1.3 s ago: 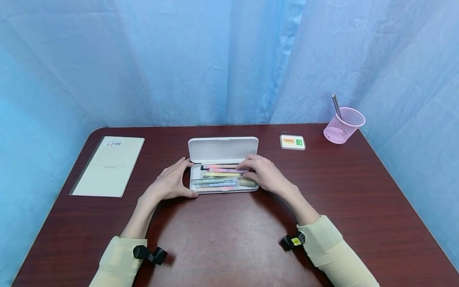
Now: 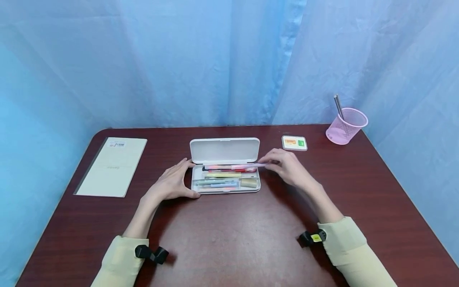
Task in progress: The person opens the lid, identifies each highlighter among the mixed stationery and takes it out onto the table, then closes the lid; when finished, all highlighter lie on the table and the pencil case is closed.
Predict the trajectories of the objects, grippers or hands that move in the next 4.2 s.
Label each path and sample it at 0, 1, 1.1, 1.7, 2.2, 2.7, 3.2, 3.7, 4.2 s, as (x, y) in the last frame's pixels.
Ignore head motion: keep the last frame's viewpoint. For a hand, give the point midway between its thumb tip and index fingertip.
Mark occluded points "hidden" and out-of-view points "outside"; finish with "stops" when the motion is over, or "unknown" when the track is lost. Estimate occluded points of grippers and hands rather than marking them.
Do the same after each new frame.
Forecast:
purple-pink highlighter: (249, 166) (281, 160) (281, 160) (280, 163) stops
right hand: (265, 164) (295, 159) (295, 159) (294, 161) (294, 161) (294, 161) (294, 161) (293, 159) (280, 156)

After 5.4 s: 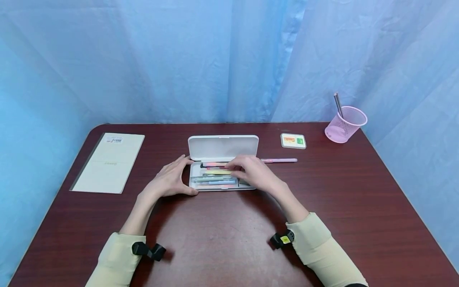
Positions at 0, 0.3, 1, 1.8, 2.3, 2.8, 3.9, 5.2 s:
yellow highlighter: (220, 172) (220, 172) (219, 174) (220, 173) (221, 172) (244, 168) (278, 166) (279, 168)
right hand: (232, 171) (232, 171) (232, 172) (233, 171) (235, 171) (260, 168) (290, 166) (290, 167)

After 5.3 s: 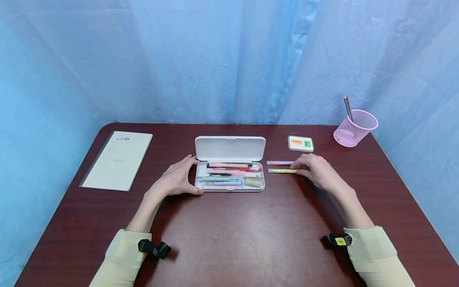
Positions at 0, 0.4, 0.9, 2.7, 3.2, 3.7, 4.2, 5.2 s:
peach-orange highlighter: (229, 165) (229, 165) (229, 165) (227, 166) (227, 169) (228, 168) (244, 169) (286, 176)
right hand: (296, 170) (297, 170) (298, 169) (240, 168) (240, 170) (240, 170) (259, 169) (297, 175)

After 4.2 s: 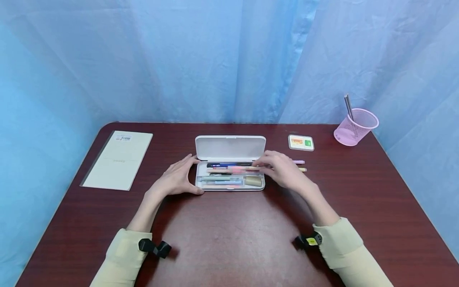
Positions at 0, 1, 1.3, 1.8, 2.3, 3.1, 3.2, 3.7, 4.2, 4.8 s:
peach-orange highlighter: (245, 168) (286, 175) (287, 176) (286, 176) (286, 177) (290, 177) stops
right hand: (259, 168) (298, 174) (298, 174) (299, 176) (300, 177) (301, 175) (300, 174) (260, 165) (235, 170) (236, 172)

